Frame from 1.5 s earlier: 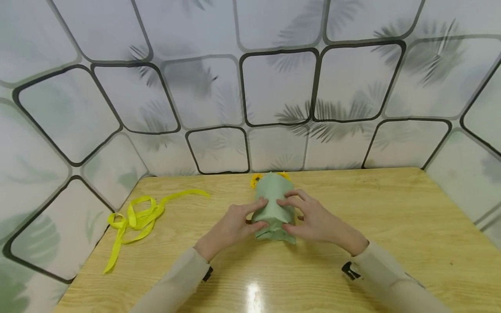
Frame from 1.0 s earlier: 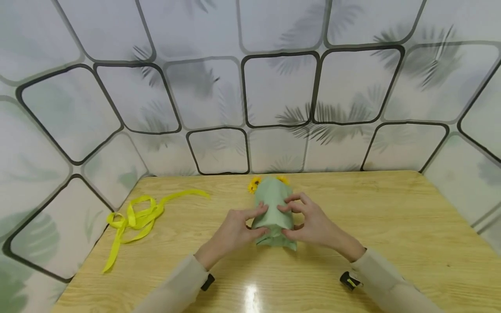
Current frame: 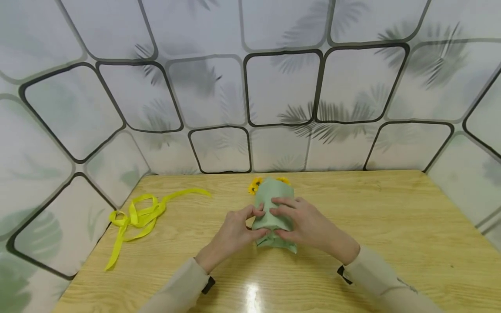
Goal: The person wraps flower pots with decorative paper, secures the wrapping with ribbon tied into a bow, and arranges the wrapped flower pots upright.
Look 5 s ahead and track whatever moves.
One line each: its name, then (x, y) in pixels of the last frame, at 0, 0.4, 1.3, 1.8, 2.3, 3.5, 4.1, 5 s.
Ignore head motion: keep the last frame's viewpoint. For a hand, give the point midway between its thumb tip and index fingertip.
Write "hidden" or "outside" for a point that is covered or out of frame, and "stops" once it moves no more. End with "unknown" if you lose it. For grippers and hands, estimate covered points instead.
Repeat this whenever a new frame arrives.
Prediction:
yellow ribbon: (142, 217) (142, 217) (142, 217) (141, 217) (139, 217) (162, 209) stops
left hand: (265, 226) (266, 226) (198, 194) (186, 197) (178, 197) (262, 166) (260, 217) (262, 231)

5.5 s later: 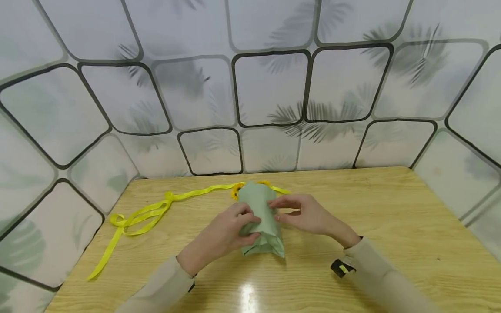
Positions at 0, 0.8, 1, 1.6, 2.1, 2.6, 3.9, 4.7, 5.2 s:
yellow ribbon: (149, 213) (151, 212) (159, 212) (189, 207) (204, 203) (212, 200) (283, 188) stops
left hand: (259, 231) (260, 232) (259, 232) (259, 233) (259, 233) (260, 232) (258, 220) (244, 217) (249, 222)
right hand: (272, 212) (291, 195) (307, 193) (368, 196) (349, 188) (316, 193) (290, 205) (272, 216) (272, 216)

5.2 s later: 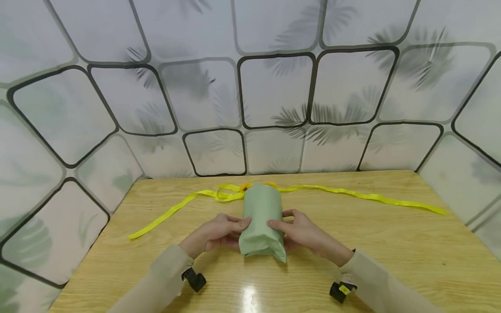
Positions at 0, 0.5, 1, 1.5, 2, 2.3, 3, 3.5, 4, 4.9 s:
sunflower pot wrapped in green paper: (262, 219) (272, 223) (284, 223) (280, 200) (267, 192) (269, 193) (272, 209) stops
yellow ribbon: (287, 190) (287, 190) (287, 190) (287, 190) (287, 190) (287, 190) (287, 190) (287, 190) (287, 190) (244, 216)
left hand: (252, 223) (262, 226) (273, 226) (268, 205) (261, 196) (263, 197) (265, 213) (265, 212) (262, 212) (213, 211)
right hand: (275, 218) (286, 216) (298, 215) (292, 195) (278, 186) (279, 188) (283, 204) (272, 214) (267, 220) (264, 219)

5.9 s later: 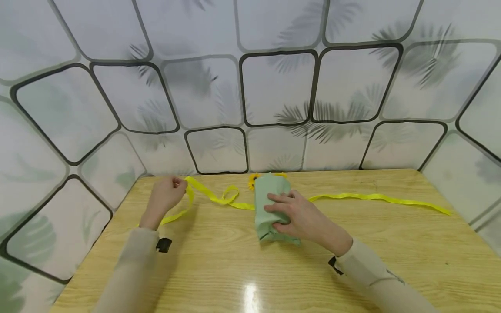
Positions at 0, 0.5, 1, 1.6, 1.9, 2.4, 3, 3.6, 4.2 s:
yellow ribbon: (247, 206) (246, 207) (247, 207) (248, 207) (249, 208) (251, 210) (260, 207) (255, 207) (254, 205)
left hand: (184, 183) (176, 176) unknown

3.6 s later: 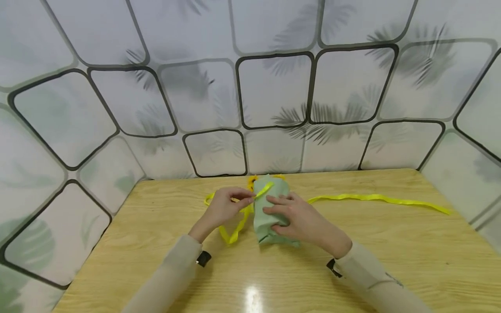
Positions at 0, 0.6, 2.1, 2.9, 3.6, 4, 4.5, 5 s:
yellow ribbon: (247, 211) (249, 209) (271, 196) (274, 198) (284, 197) (284, 193) (276, 191) (279, 195)
left hand: (255, 198) (262, 188) (272, 217) stops
right hand: (267, 220) (267, 220) (280, 201) (285, 203) (330, 201) (343, 205) (284, 195) (295, 199)

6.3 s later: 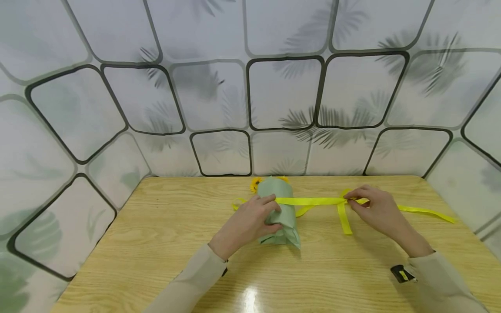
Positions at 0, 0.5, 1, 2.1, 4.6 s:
yellow ribbon: (286, 201) (286, 200) (286, 200) (298, 210) hidden
right hand: (345, 202) (364, 201) (380, 196) (362, 210) unknown

